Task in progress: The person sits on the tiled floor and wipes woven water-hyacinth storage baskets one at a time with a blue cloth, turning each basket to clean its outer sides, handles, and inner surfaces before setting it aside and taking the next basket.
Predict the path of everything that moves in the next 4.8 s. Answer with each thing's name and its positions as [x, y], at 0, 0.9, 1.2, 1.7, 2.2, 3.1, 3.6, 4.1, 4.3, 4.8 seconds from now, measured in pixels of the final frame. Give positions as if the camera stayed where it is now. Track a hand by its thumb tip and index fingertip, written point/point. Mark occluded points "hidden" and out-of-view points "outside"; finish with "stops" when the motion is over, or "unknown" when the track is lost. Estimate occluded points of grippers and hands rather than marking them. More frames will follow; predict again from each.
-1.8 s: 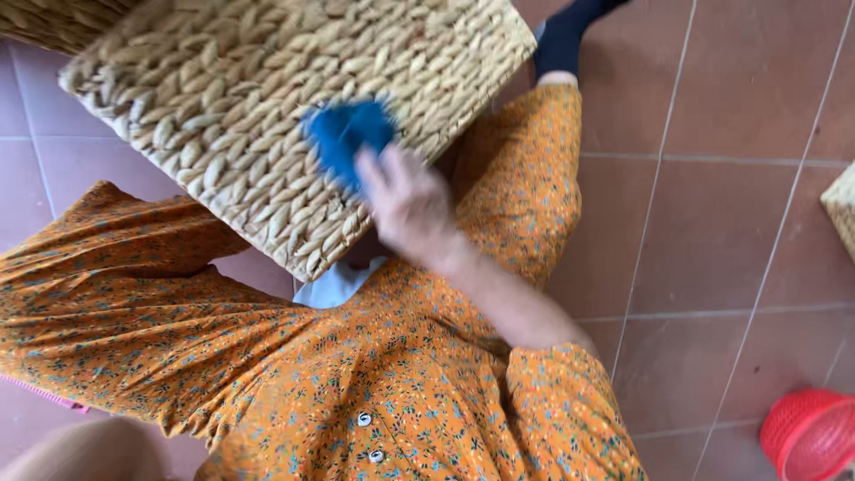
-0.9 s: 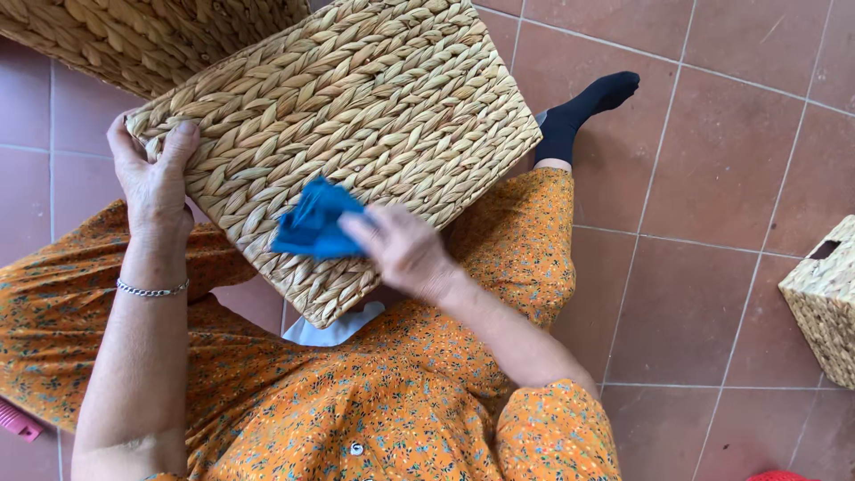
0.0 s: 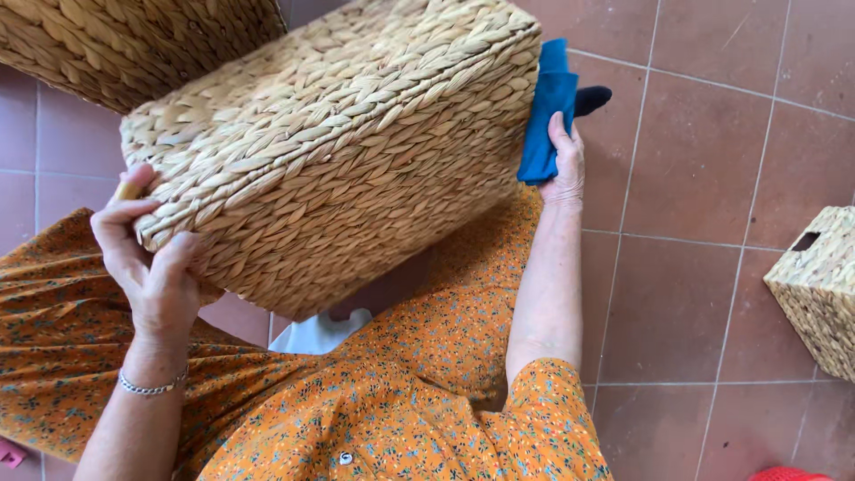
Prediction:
woven water-hyacinth basket: [334, 147] [394, 187] [392, 184] [393, 185] [389, 186] [395, 199] [397, 193] [394, 200] [395, 195] [397, 188]
blue cloth: [548, 114] [397, 167] [347, 206] [379, 166] [531, 119] [577, 134] [307, 313] [517, 148] [271, 270] [557, 66]
left hand: [195, 239]/[159, 210] [328, 343]/[309, 310] [328, 335]/[255, 266] [334, 326]/[261, 258] [341, 331]/[263, 257] [332, 348]/[255, 274] [324, 349]/[275, 286] [331, 347]/[256, 275] [326, 350]/[275, 279] [339, 339]/[267, 266]
right hand: [558, 109]/[547, 98] [413, 213]/[409, 182] [402, 227]/[382, 206] [406, 215]/[392, 188] [534, 150]/[554, 121] [562, 158]/[593, 135] [359, 335]/[333, 316] [498, 193]/[521, 163] [323, 298]/[298, 272] [551, 98]/[578, 65]

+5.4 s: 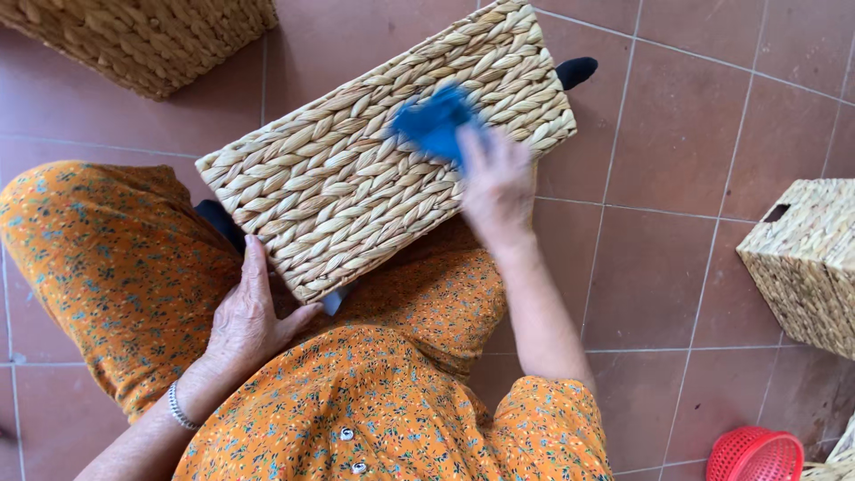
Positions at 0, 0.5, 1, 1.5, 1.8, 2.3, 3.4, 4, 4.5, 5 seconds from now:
woven water-hyacinth basket: [390, 154] [396, 164] [400, 129] [424, 68] [395, 68] [402, 103] [409, 59] [397, 91] [404, 99] [423, 68]
blue cloth: [436, 124] [569, 135] [610, 114] [425, 206] [370, 221] outside [298, 169] outside [487, 10] [303, 193]
left hand: [319, 310]/[244, 232] [350, 87]/[322, 46] [349, 31]/[349, 62] [248, 128]/[268, 114] [242, 88]/[274, 95] [279, 116]/[304, 136] [249, 84]/[287, 111] [252, 96]/[284, 113] [262, 93]/[290, 117] [261, 84]/[300, 132]
right hand: [476, 162]/[469, 132] [579, 139]/[568, 127] [619, 143]/[610, 116] [432, 260]/[448, 223] [401, 266]/[389, 230] outside [370, 214]/[329, 164] [527, 49]/outside [530, 67]/[544, 17] [362, 245]/[326, 204]

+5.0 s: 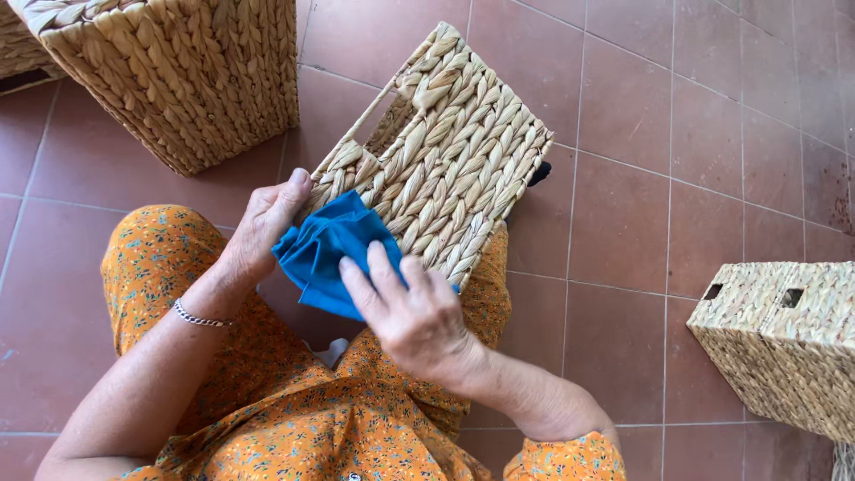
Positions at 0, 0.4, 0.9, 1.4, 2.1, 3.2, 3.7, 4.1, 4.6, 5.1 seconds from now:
woven water-hyacinth basket: [427, 167] [417, 188] [422, 173] [379, 200] [385, 229] [414, 185] [398, 201] [409, 182] [399, 201] [411, 190]
blue cloth: [334, 251] [503, 58] [401, 226] [526, 121] [569, 194] [343, 280] [478, 104] [332, 298] [461, 101] [354, 286]
left hand: [301, 172]/[323, 209] [313, 188]/[334, 201] [301, 185]/[322, 200] [251, 216]/[272, 219] [336, 126]/[348, 151] [300, 223]/[304, 249] [299, 233]/[305, 246] [298, 234]/[307, 244] [285, 236]/[297, 248] [290, 227]/[296, 245]
right hand: [375, 295]/[352, 260] [508, 89]/[522, 57] [465, 251]/[443, 219] [541, 143]/[544, 125] [588, 238]/[575, 204] [364, 317]/[354, 278] [477, 128]/[493, 97] [367, 313]/[341, 298] [452, 131]/[465, 103] [394, 295]/[370, 284]

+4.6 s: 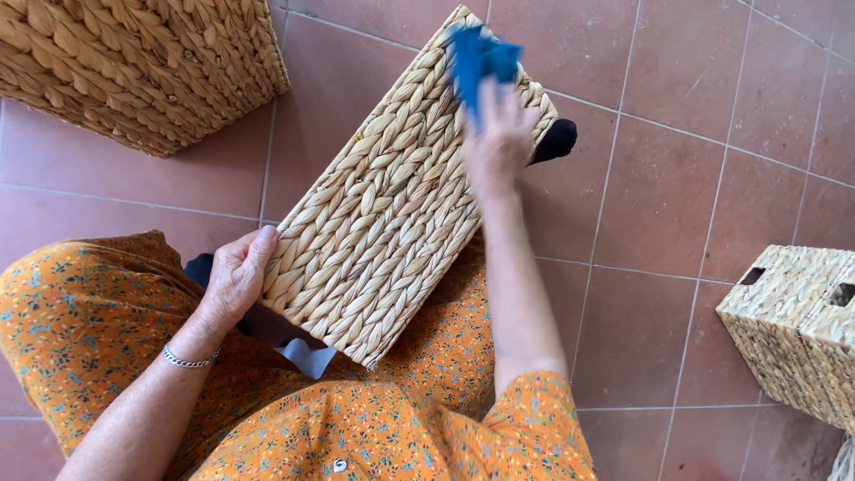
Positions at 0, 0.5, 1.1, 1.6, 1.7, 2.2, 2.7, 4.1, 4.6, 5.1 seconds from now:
woven water-hyacinth basket: [401, 194] [414, 182] [411, 195] [397, 203] [391, 207] [403, 201] [403, 202] [415, 198] [346, 173] [345, 204]
blue cloth: [481, 67] [344, 306] [359, 304] [528, 119] [516, 120] [389, 256] [425, 205] [532, 229] [465, 251] [432, 239]
left hand: [270, 233]/[286, 243] [274, 223]/[285, 240] [273, 231]/[279, 238] [270, 229]/[277, 241] [269, 231]/[276, 241] [267, 230]/[274, 242] [261, 229]/[271, 239] [345, 225]/[338, 227] [336, 295]/[313, 294] [258, 247]/[236, 220]
right hand: [469, 105]/[487, 70] [391, 315]/[362, 304] [370, 347]/[372, 315] [517, 129]/[541, 102] [502, 142]/[527, 114] [429, 274]/[417, 257] [429, 248]/[436, 217] [532, 229]/[543, 212] [478, 229]/[473, 216] [427, 272]/[430, 248]

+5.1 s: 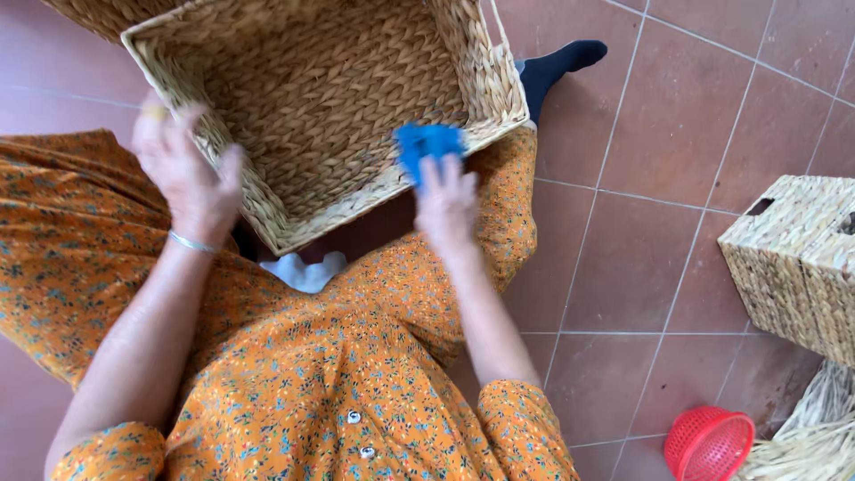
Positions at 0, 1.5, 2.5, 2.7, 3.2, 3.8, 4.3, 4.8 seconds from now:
woven water-hyacinth basket: [327, 104] [345, 103] [345, 119] [344, 110] [357, 74] [362, 69] [361, 84] [354, 87]
blue cloth: [427, 151] [506, 122] [501, 132] [498, 129] [316, 203] [202, 117] outside [211, 29]
left hand: [231, 154]/[199, 115] [336, 149]/[340, 143] [411, 182]/[409, 188] [429, 201]/[418, 193] [177, 116]/[165, 102] [269, 176]/[299, 181] [264, 141]/[229, 126] [252, 151]/[221, 134]
right hand: [422, 189]/[425, 161] [508, 141]/[522, 118] [499, 151]/[519, 130] [494, 150]/[515, 126] [342, 229]/[333, 196] [245, 142]/[198, 115] outside [268, 64]/[218, 30]

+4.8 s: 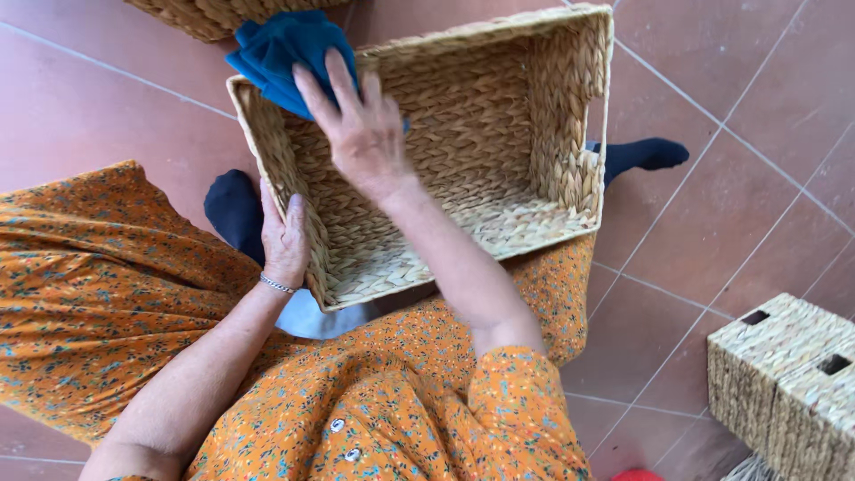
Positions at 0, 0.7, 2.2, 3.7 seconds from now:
woven water-hyacinth basket: [427, 150] [424, 154] [415, 155] [401, 174]
blue cloth: [291, 60] [607, 138] [593, 195] [547, 216]
left hand: [300, 189]/[268, 158] [301, 186]/[248, 145] [349, 40]/[358, 19] [277, 175]/[267, 149]
right hand: [343, 106]/[300, 68] [592, 150]/[626, 126] [580, 208]/[612, 195] [530, 239]/[560, 220]

